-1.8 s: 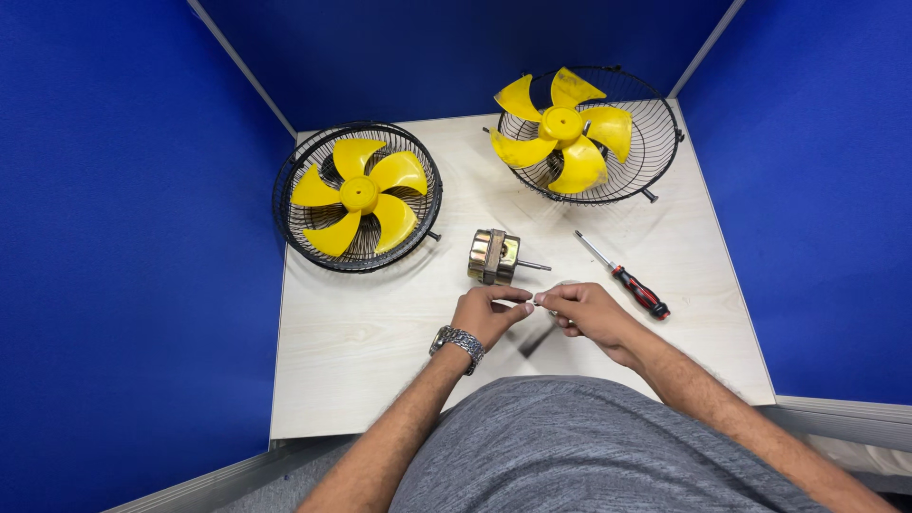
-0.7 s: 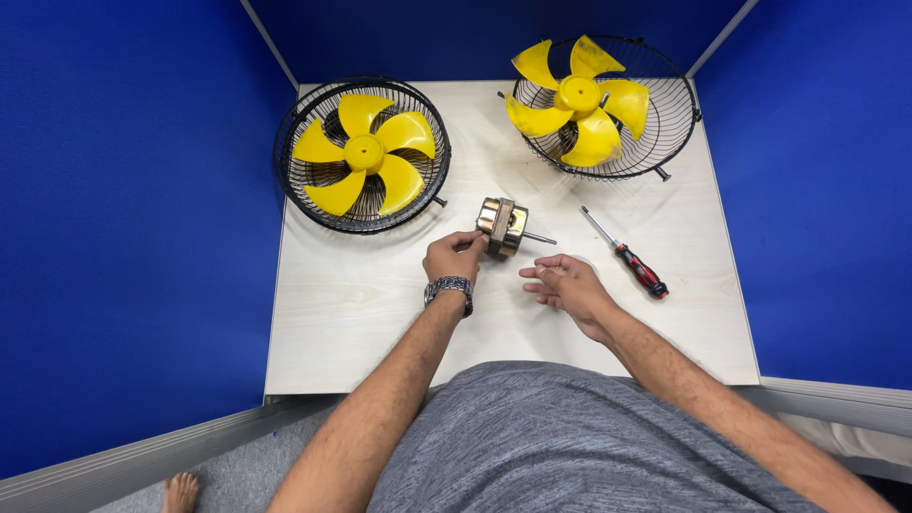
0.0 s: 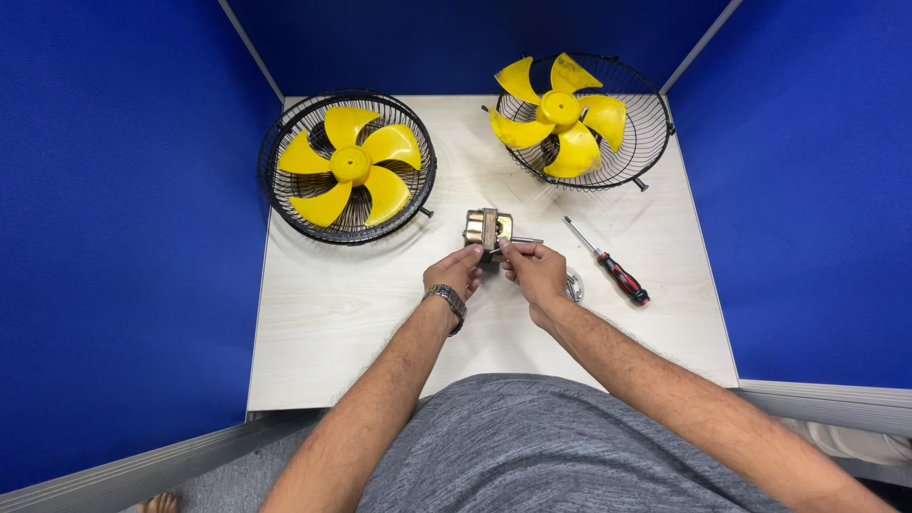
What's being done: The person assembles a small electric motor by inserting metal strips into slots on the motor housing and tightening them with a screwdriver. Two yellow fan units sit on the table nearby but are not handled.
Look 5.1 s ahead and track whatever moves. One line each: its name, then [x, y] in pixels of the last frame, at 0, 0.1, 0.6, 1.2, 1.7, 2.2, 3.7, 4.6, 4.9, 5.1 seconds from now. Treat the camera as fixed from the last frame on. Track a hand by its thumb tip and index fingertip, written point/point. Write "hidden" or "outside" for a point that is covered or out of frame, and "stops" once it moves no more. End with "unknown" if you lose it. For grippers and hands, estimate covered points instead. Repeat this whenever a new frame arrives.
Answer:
left hand: [482, 249]/[482, 249] [486, 251]/[486, 251] [489, 252]/[489, 253] [484, 250]/[484, 250] [485, 246]/[485, 246] [483, 253]/[482, 253] [499, 275]/[468, 245] [480, 263]/[472, 238] [471, 246]/[470, 238] [473, 241]/[472, 243]
right hand: [504, 246]/[506, 252] [505, 244]/[507, 253] [531, 225]/[531, 233] [523, 226]/[529, 222] [522, 226]/[522, 234] [511, 239]/[510, 243] [513, 261]/[501, 248] [502, 260]/[497, 248] stops

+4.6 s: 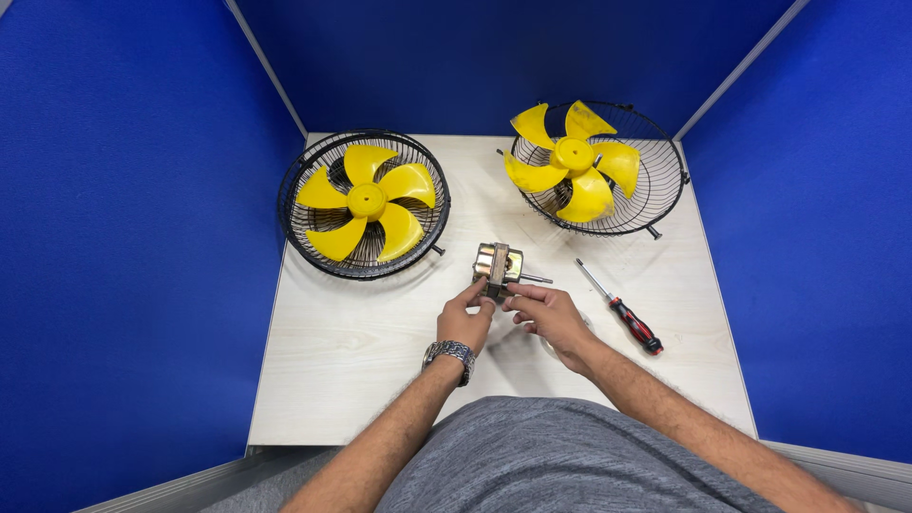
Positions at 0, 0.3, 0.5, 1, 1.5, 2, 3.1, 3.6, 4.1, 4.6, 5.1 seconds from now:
left hand: [490, 304]/[482, 279] [481, 287]/[480, 279] [483, 282]/[482, 283] [487, 286]/[484, 289] [486, 289]/[483, 286] [484, 284]/[482, 287] stops

